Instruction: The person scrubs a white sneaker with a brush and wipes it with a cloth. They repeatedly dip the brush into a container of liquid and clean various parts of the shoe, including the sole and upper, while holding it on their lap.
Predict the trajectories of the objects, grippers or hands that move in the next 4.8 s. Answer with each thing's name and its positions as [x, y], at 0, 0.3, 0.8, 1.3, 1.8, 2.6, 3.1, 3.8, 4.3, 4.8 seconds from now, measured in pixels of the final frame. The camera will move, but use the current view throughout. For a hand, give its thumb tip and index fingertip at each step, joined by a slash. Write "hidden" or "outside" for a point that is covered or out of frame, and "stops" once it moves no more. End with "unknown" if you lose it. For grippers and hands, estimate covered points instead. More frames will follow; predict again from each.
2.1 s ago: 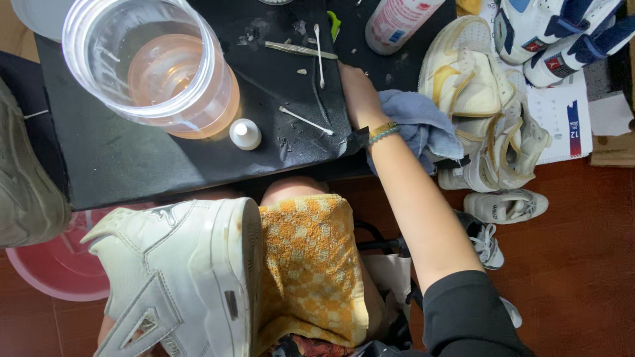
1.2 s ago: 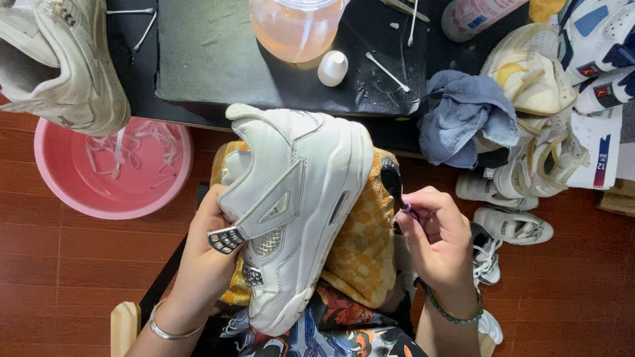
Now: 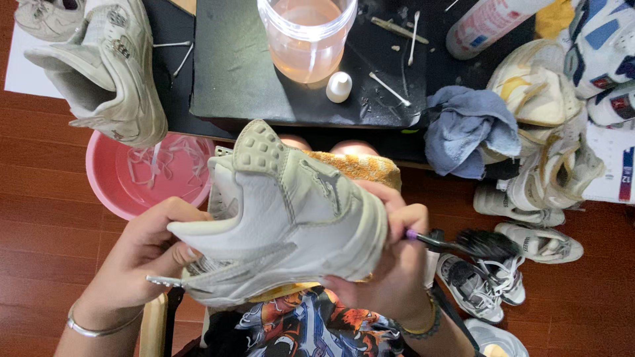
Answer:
white sneaker: [283, 223] [306, 248] [327, 282] [323, 265] [319, 233] [325, 214] [330, 209] [333, 200] [325, 182] [327, 170]
black and purple toothbrush: [446, 244] [514, 329] [463, 320] [404, 80] [351, 18] [374, 15] [395, 12] [415, 14] [449, 152] [430, 215]
left hand: [198, 248]/[205, 233] [218, 270]/[225, 240] [311, 355]/[320, 229] [313, 315]/[305, 210] [310, 292]/[297, 187] [311, 273]/[299, 166] [316, 270]/[306, 162] [314, 263]/[308, 149] [314, 243]/[298, 123] [321, 228]/[304, 112]
right hand: [322, 277]/[383, 223] [346, 324]/[434, 271] [347, 320]/[426, 289] [416, 109]/[416, 99] [376, 17]/[376, 11] [441, 27]/[403, 18] [438, 40]/[421, 18] [449, 42]/[431, 16] [482, 184]/[462, 146] [452, 247]/[451, 222]

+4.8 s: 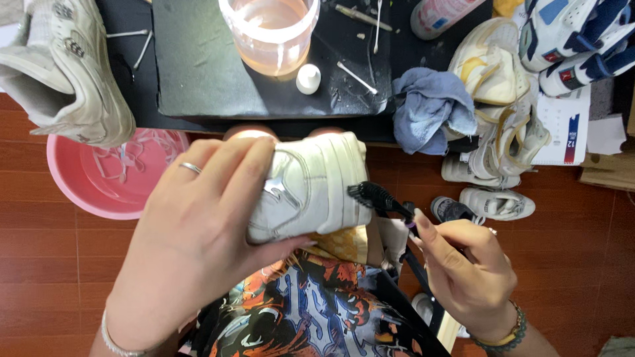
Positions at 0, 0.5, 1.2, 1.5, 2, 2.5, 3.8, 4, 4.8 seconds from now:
white sneaker: [300, 190] [309, 181] [309, 184] [309, 181] [325, 215] [343, 219] [354, 218] [356, 215] [363, 212]
black and purple toothbrush: [402, 213] [392, 208] [393, 249] [385, 245] [406, 209] [404, 246] [380, 287] [403, 263] [382, 296]
left hand: [298, 243]/[271, 138] [304, 234]/[279, 127] [307, 237]/[281, 133] [307, 233]/[280, 128] [314, 262]/[298, 181] [320, 243]/[317, 202] [356, 281]/[321, 227] [358, 277]/[335, 231] [356, 278]/[345, 236]
right hand: [423, 240]/[421, 220] [414, 229]/[416, 213] [434, 254]/[421, 240] [420, 247]/[414, 236] [461, 261]/[437, 222] [458, 305]/[441, 276] [402, 303]/[402, 281] [416, 303]/[417, 277] [420, 314]/[407, 290]

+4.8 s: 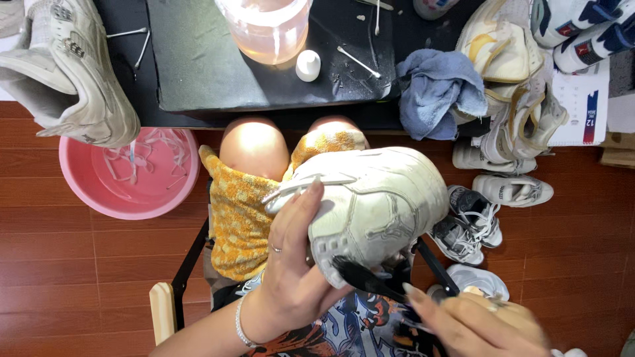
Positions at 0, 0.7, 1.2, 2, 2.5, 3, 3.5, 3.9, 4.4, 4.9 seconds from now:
black and purple toothbrush: [392, 291] [402, 295] [395, 273] [409, 276] [382, 276] [415, 280] [392, 286] [400, 286] [407, 290] [416, 297]
left hand: [364, 276]/[350, 235] [372, 263]/[361, 233] [367, 257]/[356, 231] [371, 274]/[357, 248] [372, 272]/[357, 244] [368, 267]/[354, 243] [369, 267]/[354, 240] [368, 274]/[356, 243] [361, 274]/[354, 246] [362, 272]/[355, 243]
right hand: [432, 307]/[417, 285] [469, 328]/[437, 293] [467, 322]/[433, 286] [483, 318]/[449, 271] [469, 319]/[436, 278] [474, 318]/[439, 280] [468, 321]/[435, 287] [468, 319]/[439, 285] [464, 319]/[448, 286] [469, 320]/[448, 287]

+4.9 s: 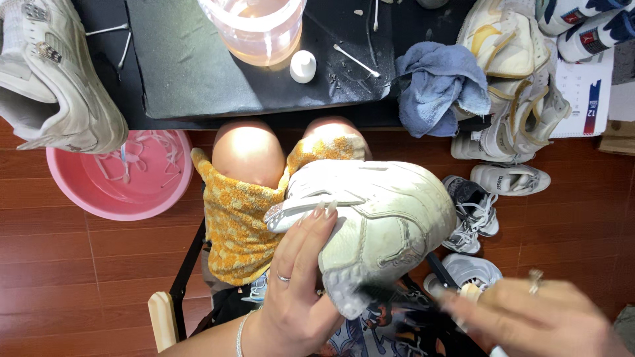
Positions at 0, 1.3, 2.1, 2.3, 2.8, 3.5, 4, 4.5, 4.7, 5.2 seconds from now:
white sneaker: [369, 224] [359, 237] [366, 243] [360, 243] [368, 240] [372, 241] [367, 240] [375, 244] [372, 244] [368, 241]
black and purple toothbrush: [417, 304] [409, 271] [422, 279] [414, 324] [414, 281] [406, 305] [421, 276] [400, 312] [405, 295] [394, 307]
left hand: [362, 286]/[354, 258] [347, 292]/[322, 244] [355, 297]/[340, 259] [357, 293]/[338, 257] [357, 295]/[340, 255] [365, 296]/[351, 261] [362, 291]/[346, 257] [363, 290]/[347, 254] [356, 282]/[334, 246] [349, 279]/[328, 241]
right hand: [471, 327]/[449, 294] [478, 338]/[452, 301] [478, 337]/[453, 293] [454, 344]/[437, 311] [463, 323]/[444, 297] [469, 328]/[451, 299] [457, 325]/[446, 292] [462, 327]/[443, 297] [457, 327]/[440, 287] [444, 322]/[433, 293]

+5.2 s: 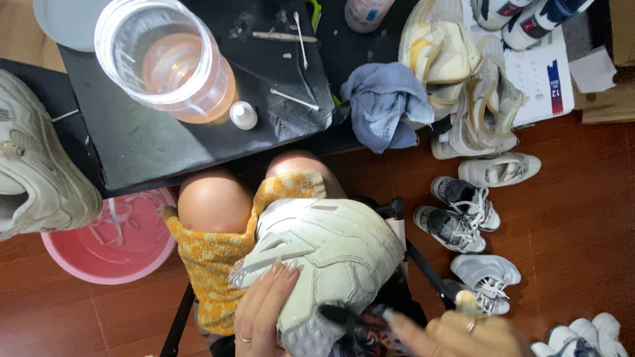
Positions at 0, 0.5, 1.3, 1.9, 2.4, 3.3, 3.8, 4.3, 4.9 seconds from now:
white sneaker: [325, 266] [316, 261] [306, 260] [291, 269] [285, 270] [270, 226] [282, 255] [322, 265] [310, 269]
black and purple toothbrush: [369, 325] [373, 317] [394, 254] [394, 264] [365, 264] [350, 237] [379, 260] [410, 245] [369, 80]
left hand: [309, 307]/[287, 273] [304, 302]/[275, 265] [310, 301]/[273, 268] [285, 298]/[241, 275] [273, 297]/[236, 256] [268, 274]/[241, 240] [280, 293]/[273, 268] [320, 316]/[290, 280] [272, 296]/[273, 281]
right hand: [421, 333]/[404, 305] [419, 316]/[404, 290] [416, 294]/[415, 276] [419, 299]/[414, 269] [365, 273]/[368, 262] [349, 249]/[354, 237] [392, 270]/[393, 260] [469, 292]/[439, 247] [379, 99]/[374, 72]

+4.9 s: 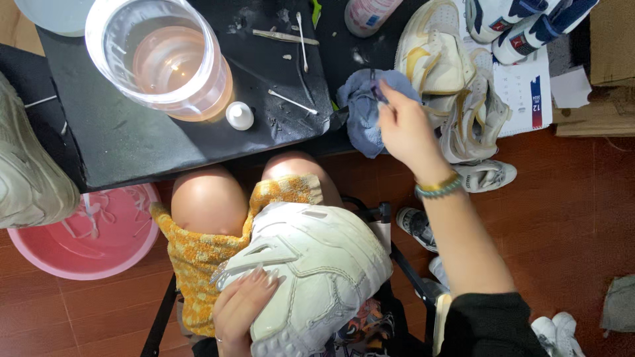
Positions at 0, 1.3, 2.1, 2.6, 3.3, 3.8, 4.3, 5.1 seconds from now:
white sneaker: [308, 273] [297, 273] [294, 279] [312, 290] [273, 307] [277, 274] [285, 289] [290, 300]
blue cloth: [369, 111] [410, 85] [516, 136] [303, 210] [327, 254] [356, 238] [510, 260] [326, 258]
left hand: [268, 298]/[270, 284] [299, 335]/[276, 299] [305, 338]/[278, 297] [311, 342]/[290, 306] [302, 314]/[261, 279] [290, 320]/[238, 277] [289, 334]/[233, 291] [300, 334]/[284, 317]
right hand: [382, 108]/[379, 81] [473, 56]/[478, 50] outside/[627, 135] [378, 208]/[374, 210] [425, 261]/[402, 253] [375, 301]/[363, 284] [389, 308]/[383, 280] [338, 312]/[329, 261]

